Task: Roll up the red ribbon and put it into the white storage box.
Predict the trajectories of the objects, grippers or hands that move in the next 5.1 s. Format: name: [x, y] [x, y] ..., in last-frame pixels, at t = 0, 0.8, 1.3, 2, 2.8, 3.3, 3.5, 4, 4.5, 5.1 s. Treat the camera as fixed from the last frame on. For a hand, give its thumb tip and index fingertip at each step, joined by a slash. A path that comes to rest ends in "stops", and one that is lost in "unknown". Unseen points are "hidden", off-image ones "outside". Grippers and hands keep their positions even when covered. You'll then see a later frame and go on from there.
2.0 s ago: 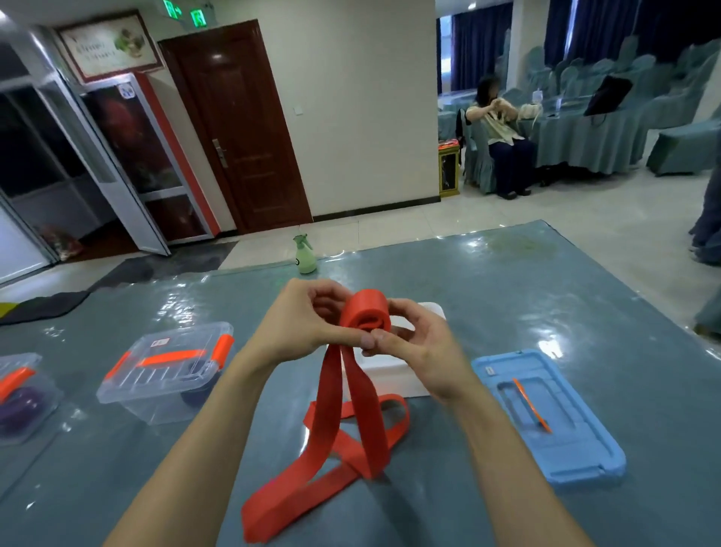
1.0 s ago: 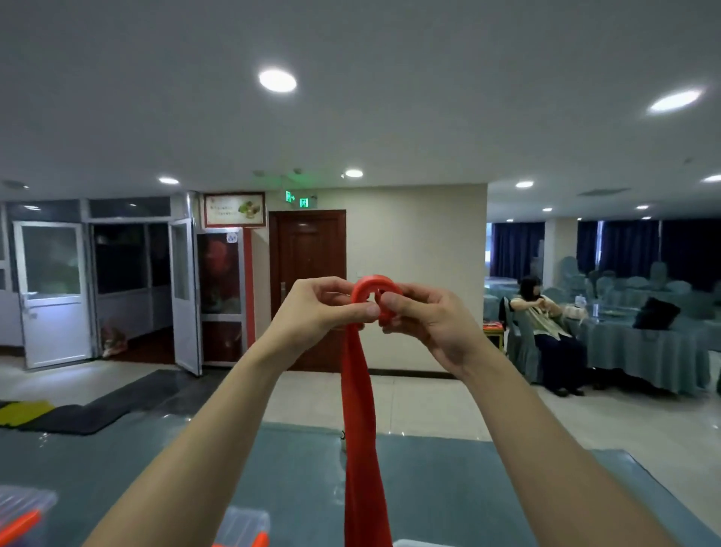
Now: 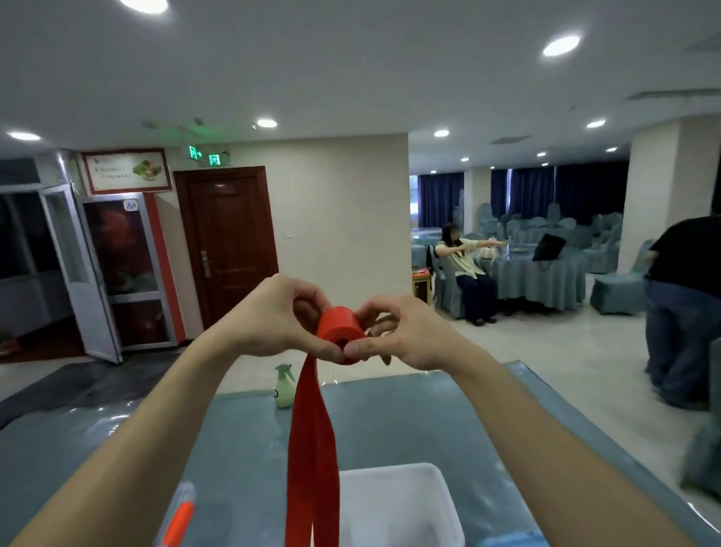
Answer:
red ribbon: [337, 332] [476, 483] [423, 543] outside outside outside outside outside outside outside
left hand: [342, 356]/[334, 321] [484, 514]/[450, 461] outside/[421, 516] outside outside outside outside outside outside outside
right hand: [345, 350]/[352, 325] [489, 488]/[478, 456] outside/[424, 517] outside outside outside outside outside outside outside

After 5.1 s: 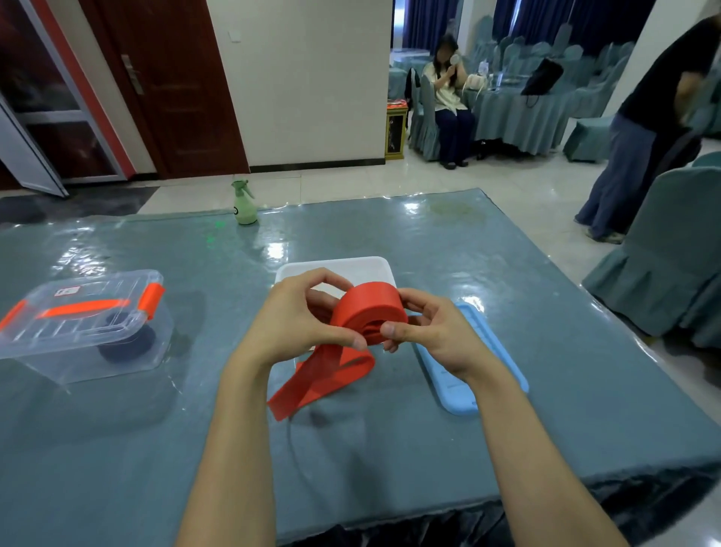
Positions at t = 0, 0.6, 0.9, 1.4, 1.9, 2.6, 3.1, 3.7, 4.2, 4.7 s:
red ribbon: [366, 314] [370, 324] [368, 336] [371, 186] [353, 81] [361, 118] [383, 175] [405, 171] [401, 219] [381, 233]
left hand: [365, 348]/[350, 299] [368, 353]/[350, 317] [365, 366]/[360, 323] [352, 217]/[345, 159] [305, 111]/[297, 59] [330, 100]/[327, 91] [370, 194]/[381, 128] [393, 206]/[386, 170] [379, 257]/[378, 218] [364, 259]/[361, 225]
right hand: [380, 326]/[377, 299] [377, 351]/[380, 307] [368, 360]/[371, 325] [382, 200]/[381, 173] [376, 84]/[373, 76] [377, 115]/[368, 103] [378, 191]/[387, 163] [407, 181]/[412, 147] [397, 238]/[399, 201] [370, 263]/[385, 231]

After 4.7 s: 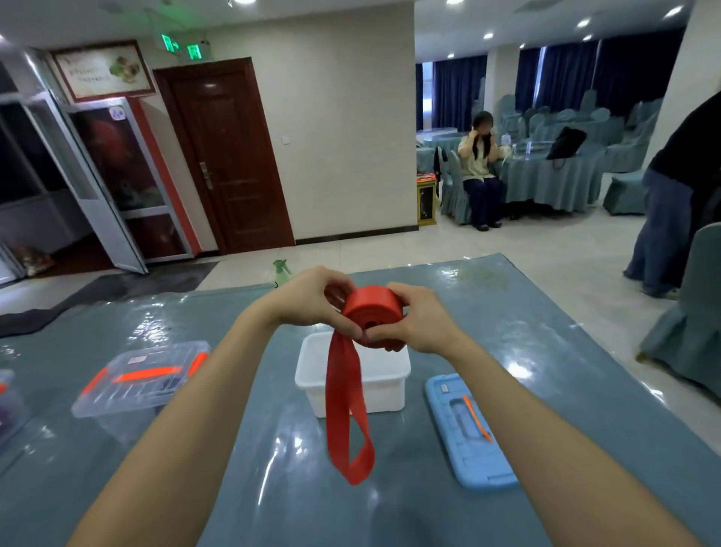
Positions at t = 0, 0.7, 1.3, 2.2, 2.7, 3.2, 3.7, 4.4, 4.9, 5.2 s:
red ribbon: [371, 315] [362, 339] [377, 325] [350, 344] [349, 355] [343, 354] [353, 362] [387, 334] [383, 348] [384, 327]
left hand: [357, 337]/[356, 308] [326, 401]/[341, 355] [304, 444]/[295, 437] [342, 352]/[341, 329] [344, 364]/[347, 337] [326, 369]/[335, 335] [340, 377]/[340, 350] [378, 351]/[377, 328] [379, 363]/[372, 337] [381, 351]/[376, 327]
right hand: [360, 340]/[375, 312] [373, 356]/[359, 312] [379, 339]/[383, 294] [348, 356]/[344, 319] [349, 374]/[362, 344] [335, 372]/[344, 348] [348, 384]/[358, 352] [389, 345]/[391, 329] [382, 361]/[388, 349] [389, 336]/[389, 326]

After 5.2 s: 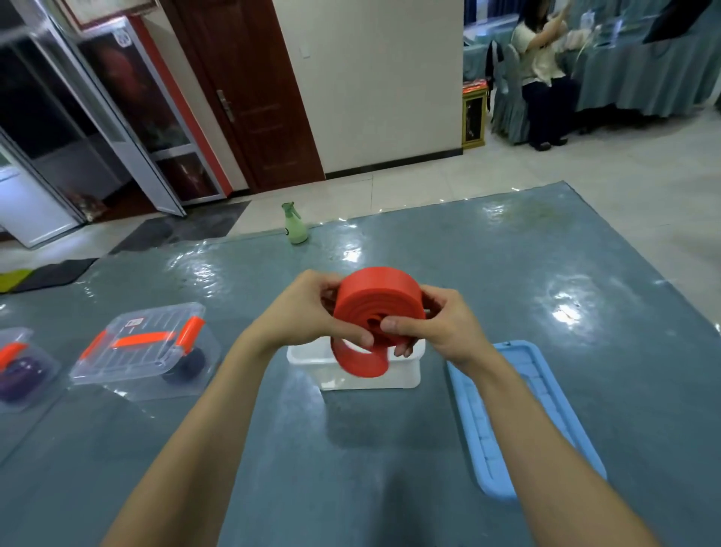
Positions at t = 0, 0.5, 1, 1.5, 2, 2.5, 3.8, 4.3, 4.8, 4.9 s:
red ribbon: [377, 309] [375, 331] [392, 291] [391, 291] [404, 289] [354, 308] [368, 349] [373, 346] [374, 339] [374, 339]
blue lid with orange handle: [525, 416] [525, 416] [525, 416] [525, 416] [525, 416] [525, 416] [525, 416] [525, 416] [526, 396] [519, 369]
left hand: [369, 345]/[368, 307] [365, 353]/[351, 316] [379, 274]/[352, 256] [367, 259]/[356, 265] [373, 280]/[371, 264] [334, 306]/[330, 287] [365, 350]/[352, 349] [363, 344]/[350, 355] [396, 366]/[371, 357] [398, 365]/[373, 355]
right hand: [381, 326]/[387, 305] [365, 353]/[380, 330] [387, 302]/[394, 292] [389, 296]/[388, 294] [402, 291]/[399, 293] [337, 333]/[372, 315] [362, 373]/[397, 331] [480, 364]/[487, 361] [535, 390]/[539, 402] [536, 366]/[538, 374]

